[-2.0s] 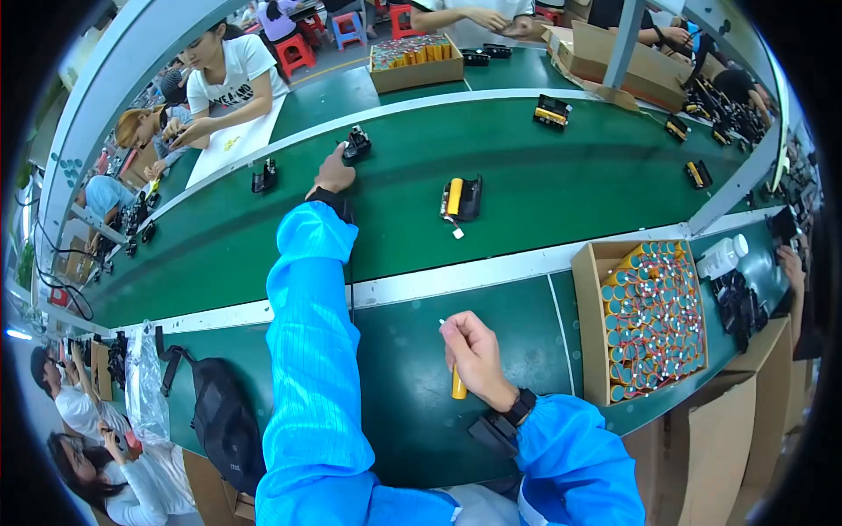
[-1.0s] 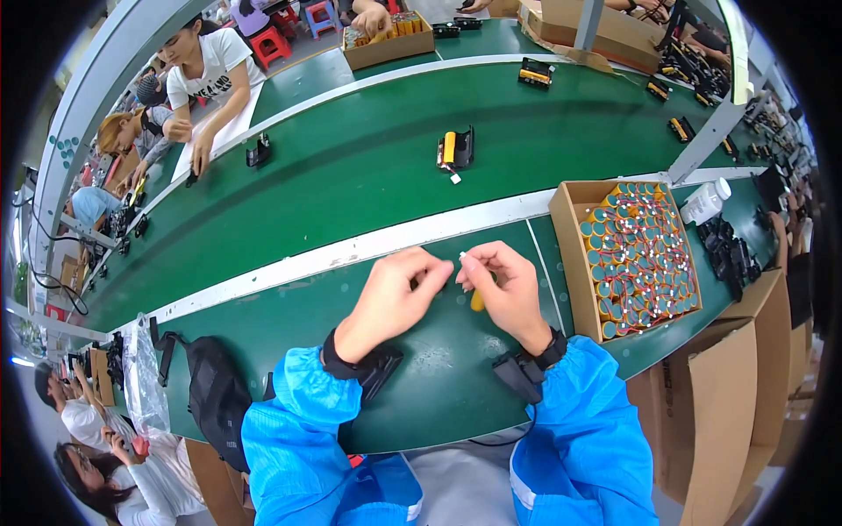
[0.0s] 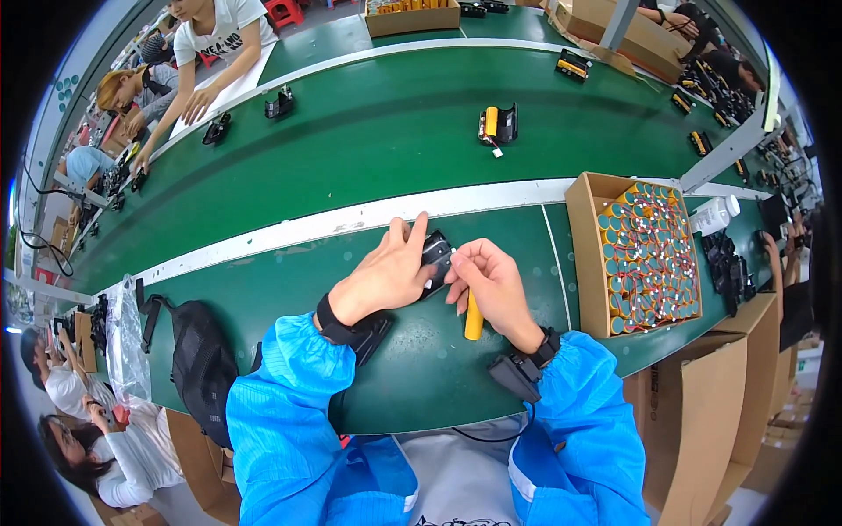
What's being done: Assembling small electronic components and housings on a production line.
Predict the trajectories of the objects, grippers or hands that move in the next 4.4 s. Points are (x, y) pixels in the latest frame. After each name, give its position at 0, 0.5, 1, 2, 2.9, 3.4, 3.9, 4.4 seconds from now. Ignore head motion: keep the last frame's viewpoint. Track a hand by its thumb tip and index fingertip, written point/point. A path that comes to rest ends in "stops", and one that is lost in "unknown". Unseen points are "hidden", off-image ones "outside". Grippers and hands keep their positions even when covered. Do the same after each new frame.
black plastic housing: (434, 259) (435, 239) (431, 248) (464, 258) (455, 242) (461, 250) (458, 248) (459, 243)
yellow battery with wire lead: (474, 317) (475, 302) (458, 305) (484, 311) (479, 283) (502, 245) (488, 243) (467, 248)
left hand: (424, 269)/(417, 218) (427, 257)/(432, 213) (431, 267)/(425, 232) (456, 272)/(447, 236) (450, 258)/(433, 227) (448, 263)/(431, 228) (448, 265)/(431, 234) (449, 269)/(436, 234)
right hand: (457, 255)/(454, 260) (462, 236)/(460, 240) (443, 246)/(438, 249) (460, 256)/(460, 253) (470, 254)/(481, 237) (506, 252)/(499, 236) (478, 261)/(486, 244) (456, 264)/(463, 241)

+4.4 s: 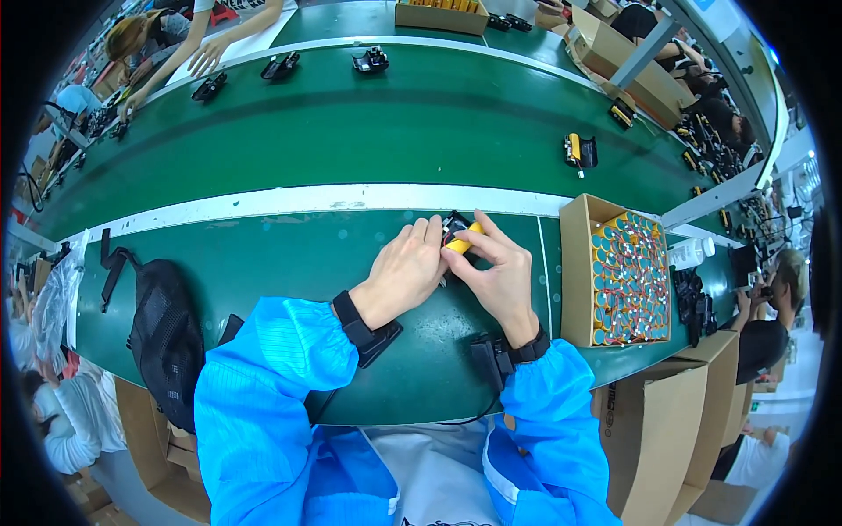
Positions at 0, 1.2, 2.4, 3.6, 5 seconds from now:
black plastic housing: (454, 234) (439, 235) (459, 222) (455, 218) (483, 125)
black plastic housing: (370, 60) (370, 60) (370, 60) (370, 60) (449, 190)
yellow battery with wire lead: (464, 239) (460, 233) (467, 216) (447, 200) (476, 118)
yellow battery with wire lead: hidden hidden hidden (644, 219) (469, 286)
left hand: (439, 258)/(433, 221) (412, 267)/(436, 241) (437, 226)/(431, 215) (438, 225)/(412, 215) (395, 257)/(397, 248)
right hand: (451, 254)/(461, 232) (447, 260)/(458, 218) (423, 246)/(444, 210) (660, 202)/(653, 203) (471, 232)/(454, 235)

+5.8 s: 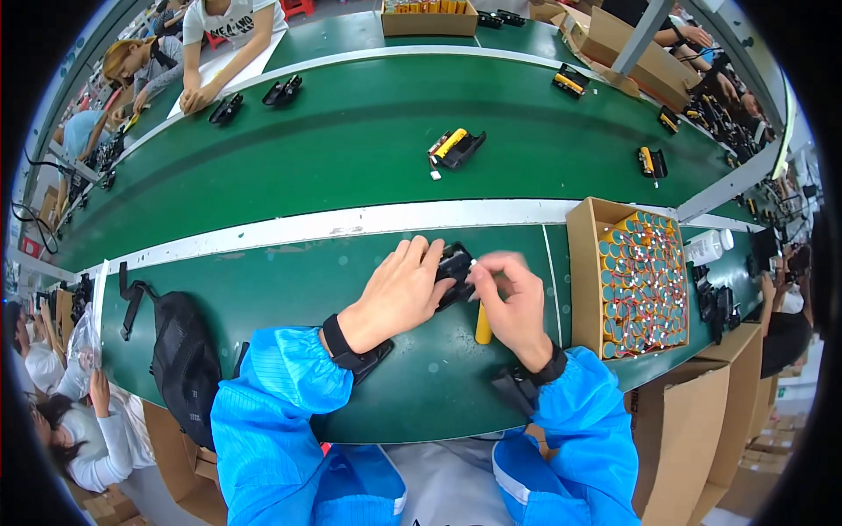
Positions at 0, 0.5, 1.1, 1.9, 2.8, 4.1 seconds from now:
black plastic housing: (454, 270) (456, 276) (454, 278) (462, 279) (458, 285) (435, 283)
yellow battery with wire lead: (484, 322) (484, 335) (481, 339) (484, 334) (499, 272) (450, 282)
left hand: (443, 284)/(442, 244) (449, 291)/(442, 258) (449, 291)/(442, 259) (457, 292)/(451, 266) (456, 293)/(441, 260) (424, 307)/(427, 277)
right hand: (475, 273)/(472, 272) (458, 274)/(459, 271) (459, 274)/(457, 271) (469, 270)/(467, 275) (512, 275)/(508, 257) (443, 297)/(448, 272)

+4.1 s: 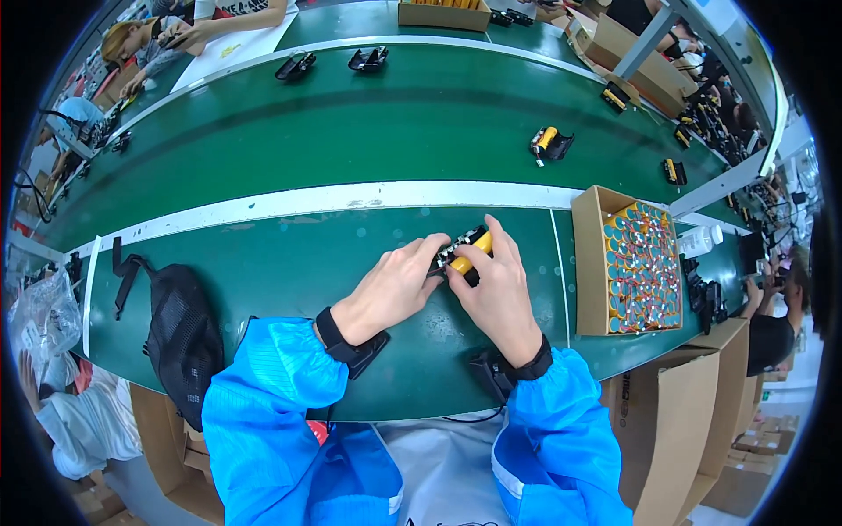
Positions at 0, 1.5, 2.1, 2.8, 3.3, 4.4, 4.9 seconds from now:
black plastic housing: (458, 252) (558, 243) (536, 90) (556, 127) stops
black plastic housing: (368, 59) (368, 59) (368, 59) (445, 42) (453, 45) (585, 230) (493, 251)
yellow battery with wire lead: (472, 252) (556, 230) (532, 78) (550, 121) stops
yellow battery with wire lead: hidden hidden (657, 185) (484, 287) (480, 285) (500, 287) (482, 293)
left hand: (437, 282)/(443, 252) (454, 263)/(433, 241) (445, 140)/(419, 139) (391, 72)/(405, 59) (405, 86)/(412, 63) (456, 241)/(450, 204) (437, 268)/(437, 221)
right hand: (456, 272)/(463, 247) (595, 214)/(599, 203) (697, 200)/(684, 203) (485, 227)/(473, 229) (473, 228)/(462, 228) (511, 230)/(500, 237) (486, 235)/(474, 242)

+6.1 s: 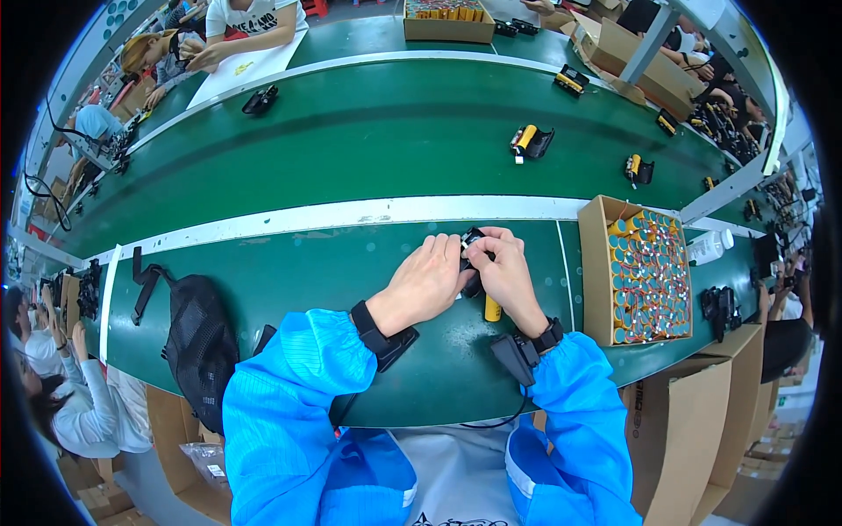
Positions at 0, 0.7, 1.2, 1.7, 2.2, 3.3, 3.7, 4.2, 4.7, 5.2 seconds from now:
black plastic housing: (471, 260) (476, 260) (482, 261) (478, 260) (473, 258) (453, 246) (455, 247) (448, 244) (457, 241) (457, 240)
yellow battery with wire lead: (492, 305) (497, 305) (496, 289) (511, 264) (480, 267) (457, 247) (455, 245) (450, 244) (457, 241) (460, 237)
left hand: (464, 276)/(455, 242) (468, 276)/(459, 246) (469, 273)/(456, 246) (468, 273)/(454, 245) (455, 280)/(459, 246) (446, 272)/(457, 228) (456, 248)/(446, 238) (438, 258)/(437, 232) (428, 266)/(452, 242) (443, 253)/(450, 232)
right hand: (470, 254)/(467, 254) (477, 251)/(480, 251) (500, 308)/(499, 289) (494, 279)/(501, 252) (465, 282)/(466, 259) (446, 272)/(469, 227) (445, 268)/(468, 228) (442, 264)/(465, 228) (446, 263)/(470, 226) (457, 267)/(470, 226)

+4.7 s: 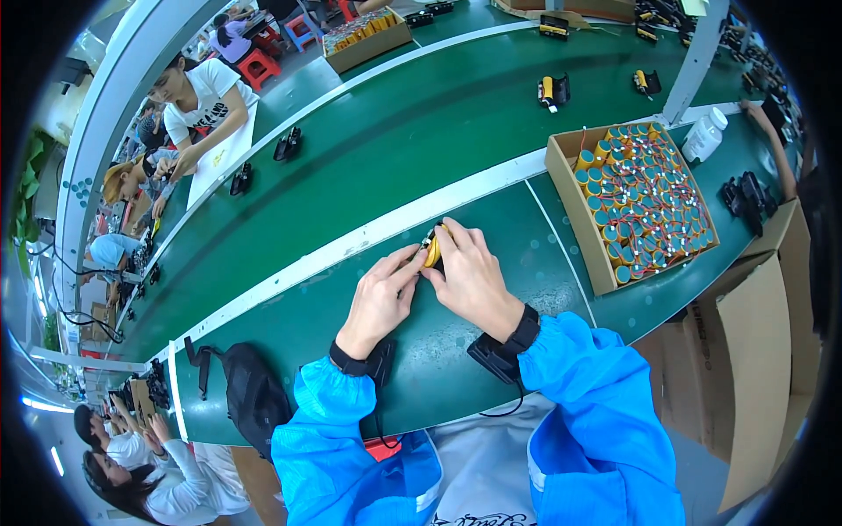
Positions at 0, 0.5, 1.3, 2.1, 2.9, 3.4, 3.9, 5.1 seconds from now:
black plastic housing: (432, 250) (431, 248) (434, 245) (434, 243) (426, 237) (399, 153) stops
black plastic housing: (287, 143) (287, 143) (287, 143) (287, 143) (287, 143) (287, 143) (294, 147) (438, 251)
yellow battery with wire lead: (433, 250) (434, 244) (432, 245) (435, 239) (420, 230) (392, 150) stops
yellow battery with wire lead: hidden hidden hidden hidden (587, 142) (480, 282) (470, 283) hidden
left hand: (416, 280)/(427, 253) (424, 265)/(423, 244) (418, 263)/(424, 248) (415, 252)/(419, 233) (444, 250)/(419, 219) (351, 157)/(339, 151) (298, 169)/(291, 163) (448, 264)/(419, 241)
right hand: (431, 273)/(439, 231) (444, 272)/(440, 231) (438, 273)/(441, 229) (435, 264)/(439, 228) (591, 118)/(582, 125) (464, 224)/(456, 239) (453, 227)/(444, 241) (461, 227)/(459, 228)

